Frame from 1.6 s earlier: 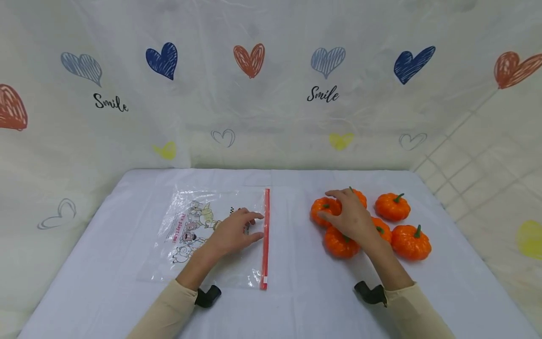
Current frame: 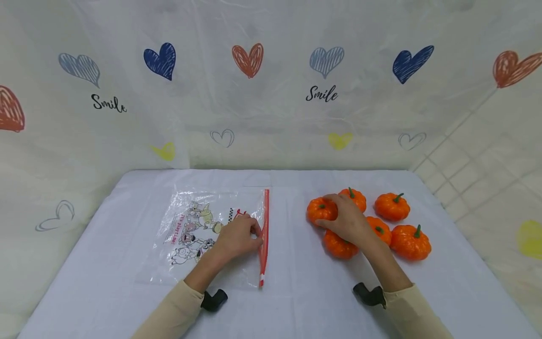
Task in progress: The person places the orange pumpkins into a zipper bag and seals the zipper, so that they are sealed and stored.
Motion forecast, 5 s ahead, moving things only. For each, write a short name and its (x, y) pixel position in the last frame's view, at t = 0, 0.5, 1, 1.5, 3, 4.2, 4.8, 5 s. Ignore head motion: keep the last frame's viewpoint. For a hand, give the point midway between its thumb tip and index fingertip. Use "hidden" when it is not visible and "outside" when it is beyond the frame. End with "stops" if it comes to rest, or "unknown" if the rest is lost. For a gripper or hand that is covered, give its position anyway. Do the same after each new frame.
clear zipper bag with red seal: (210, 237) (207, 230) (206, 224) (205, 222) stops
small orange pumpkin: (322, 211) (319, 211) (316, 209) (308, 203) (295, 198) (274, 202) (267, 204) (267, 205)
left hand: (266, 240) (263, 229) (259, 221) (257, 218) stops
right hand: (327, 211) (327, 212) (323, 208) (320, 203) (305, 196) (286, 200) (279, 201) (278, 202)

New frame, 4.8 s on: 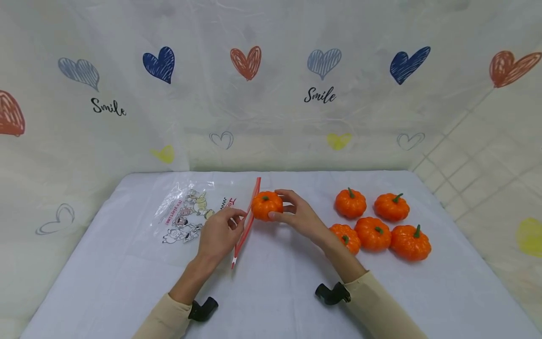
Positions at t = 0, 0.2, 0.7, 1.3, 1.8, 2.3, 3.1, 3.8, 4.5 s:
small orange pumpkin: (267, 205) (266, 207) (266, 209) (265, 210) (263, 212) (260, 211) (257, 210) (254, 209) (252, 208)

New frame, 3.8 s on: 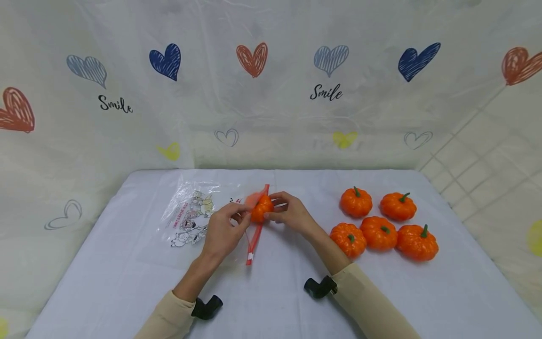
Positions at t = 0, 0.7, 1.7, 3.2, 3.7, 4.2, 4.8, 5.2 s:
right hand: (274, 207) (274, 205) (273, 205) (299, 188) (312, 186) (323, 189) (335, 194) (340, 199)

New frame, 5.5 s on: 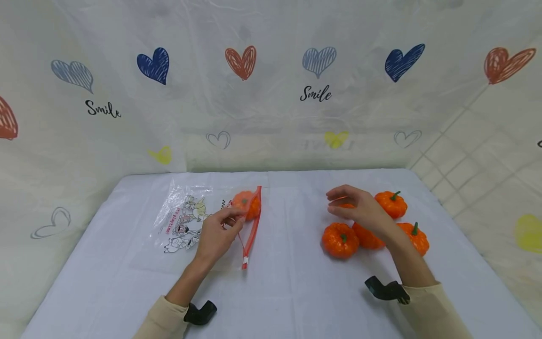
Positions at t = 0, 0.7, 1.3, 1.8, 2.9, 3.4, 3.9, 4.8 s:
small orange pumpkin: (340, 241) (340, 241) (340, 241) (337, 244) (319, 238) (317, 238) (315, 230) (314, 220)
right hand: (336, 202) (345, 212) (351, 221) (349, 231) (333, 235) (330, 237) (328, 229) (324, 218)

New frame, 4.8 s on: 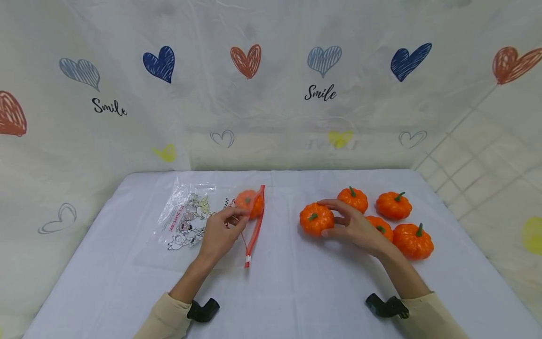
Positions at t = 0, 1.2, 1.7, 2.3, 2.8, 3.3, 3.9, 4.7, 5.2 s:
small orange pumpkin: (317, 219) (310, 215) (305, 215) (299, 214) (296, 213) (291, 214) (288, 213) (281, 213) (278, 215)
right hand: (327, 218) (322, 211) (317, 212) (313, 212) (310, 211) (305, 210) (302, 210) (296, 211) (292, 212)

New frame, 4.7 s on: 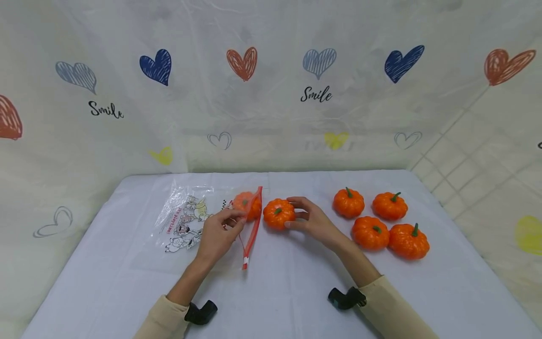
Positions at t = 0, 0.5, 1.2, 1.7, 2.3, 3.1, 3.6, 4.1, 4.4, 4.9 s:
small orange pumpkin: (247, 205) (247, 205) (245, 204) (241, 203) (239, 203) (235, 203) (231, 202) (229, 202) stops
small orange pumpkin: (279, 214) (275, 216) (271, 215) (268, 215) (265, 213) (262, 213) (258, 213) (257, 211) stops
right hand: (293, 212) (289, 213) (285, 212) (283, 212) (280, 212) (275, 210) (272, 209) (271, 209) stops

